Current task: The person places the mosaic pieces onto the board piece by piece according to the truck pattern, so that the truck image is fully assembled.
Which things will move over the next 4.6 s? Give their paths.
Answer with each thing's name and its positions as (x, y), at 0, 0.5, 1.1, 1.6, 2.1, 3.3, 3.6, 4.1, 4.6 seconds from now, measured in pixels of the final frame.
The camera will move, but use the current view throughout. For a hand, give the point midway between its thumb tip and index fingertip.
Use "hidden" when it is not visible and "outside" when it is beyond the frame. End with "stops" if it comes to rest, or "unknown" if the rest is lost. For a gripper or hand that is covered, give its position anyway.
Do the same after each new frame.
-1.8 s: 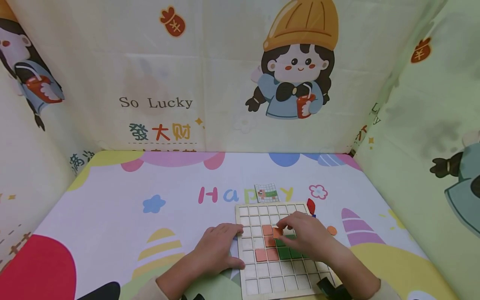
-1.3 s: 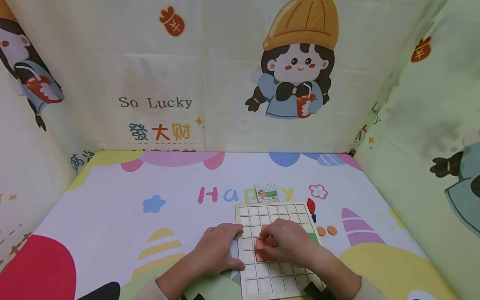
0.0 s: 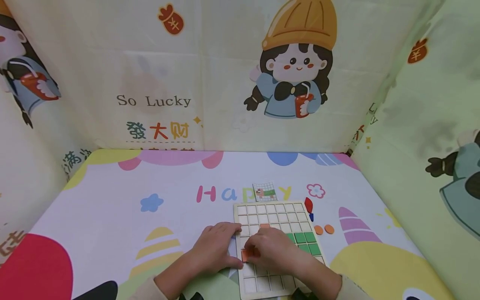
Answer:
right hand: (245, 260) (245, 258) (274, 228) (300, 218) (309, 217) (317, 213) stops

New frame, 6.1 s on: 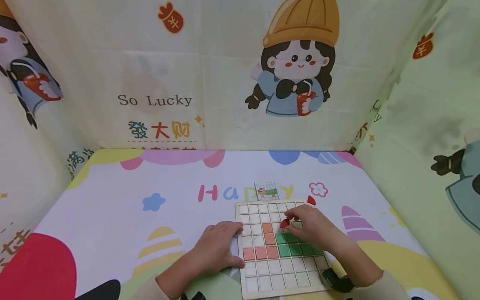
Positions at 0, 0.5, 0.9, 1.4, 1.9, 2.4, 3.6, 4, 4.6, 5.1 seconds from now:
red quarter-circle tile: (285, 223) (263, 234) (254, 241) (249, 242) stops
right hand: (286, 226) (264, 236) (253, 243) (248, 244) (246, 246) (245, 246) (277, 225) (301, 209) (314, 205) (313, 203)

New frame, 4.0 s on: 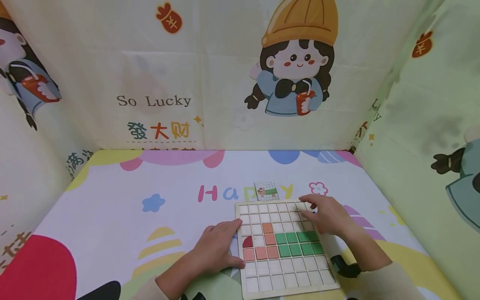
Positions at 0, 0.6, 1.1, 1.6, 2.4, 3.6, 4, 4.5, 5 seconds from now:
red quarter-circle tile: (311, 200) (311, 200) (311, 199) (311, 198) (310, 198) (286, 206) (273, 215) (262, 223) (257, 228)
right hand: (301, 209) (314, 205) (313, 202) (310, 202) (313, 201) (288, 208) (274, 218) (263, 226) (257, 229)

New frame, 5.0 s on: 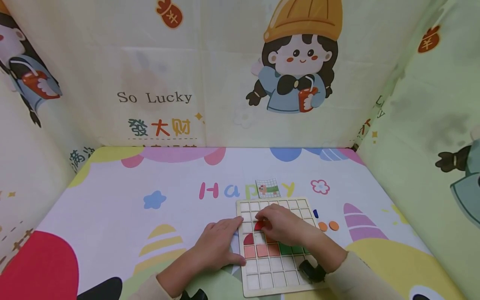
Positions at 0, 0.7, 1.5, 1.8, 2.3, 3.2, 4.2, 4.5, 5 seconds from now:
blue semicircle tile: (316, 213) (316, 213) (316, 213) (316, 213) (316, 213) (317, 214) (318, 215) (315, 210) (295, 217)
right hand: (258, 227) (257, 229) (269, 218) (285, 215) (310, 218) (318, 217) (319, 218) (316, 213) (296, 220)

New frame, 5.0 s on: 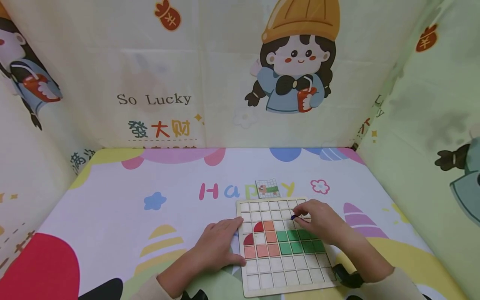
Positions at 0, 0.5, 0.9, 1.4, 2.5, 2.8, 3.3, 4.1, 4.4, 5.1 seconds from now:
blue semicircle tile: (294, 217) (273, 227) (261, 235) (259, 239) stops
right hand: (295, 220) (273, 231) (262, 237) (259, 241) (258, 242) (258, 242) (271, 231) (306, 223) (319, 225) (323, 230)

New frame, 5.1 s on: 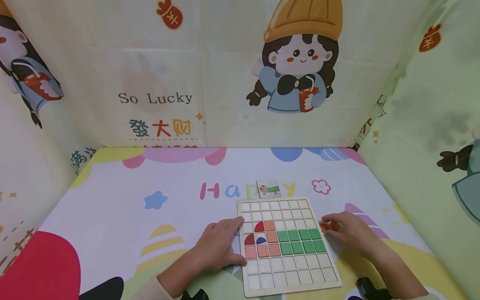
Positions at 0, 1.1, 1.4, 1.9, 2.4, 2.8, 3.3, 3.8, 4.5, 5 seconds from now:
orange round tile: (325, 227) (324, 227) (324, 227) (314, 231) (299, 238) (289, 244) (274, 254) (266, 264) stops
right hand: (324, 230) (324, 233) (324, 233) (314, 235) (299, 241) (287, 248) (271, 259) (263, 268) stops

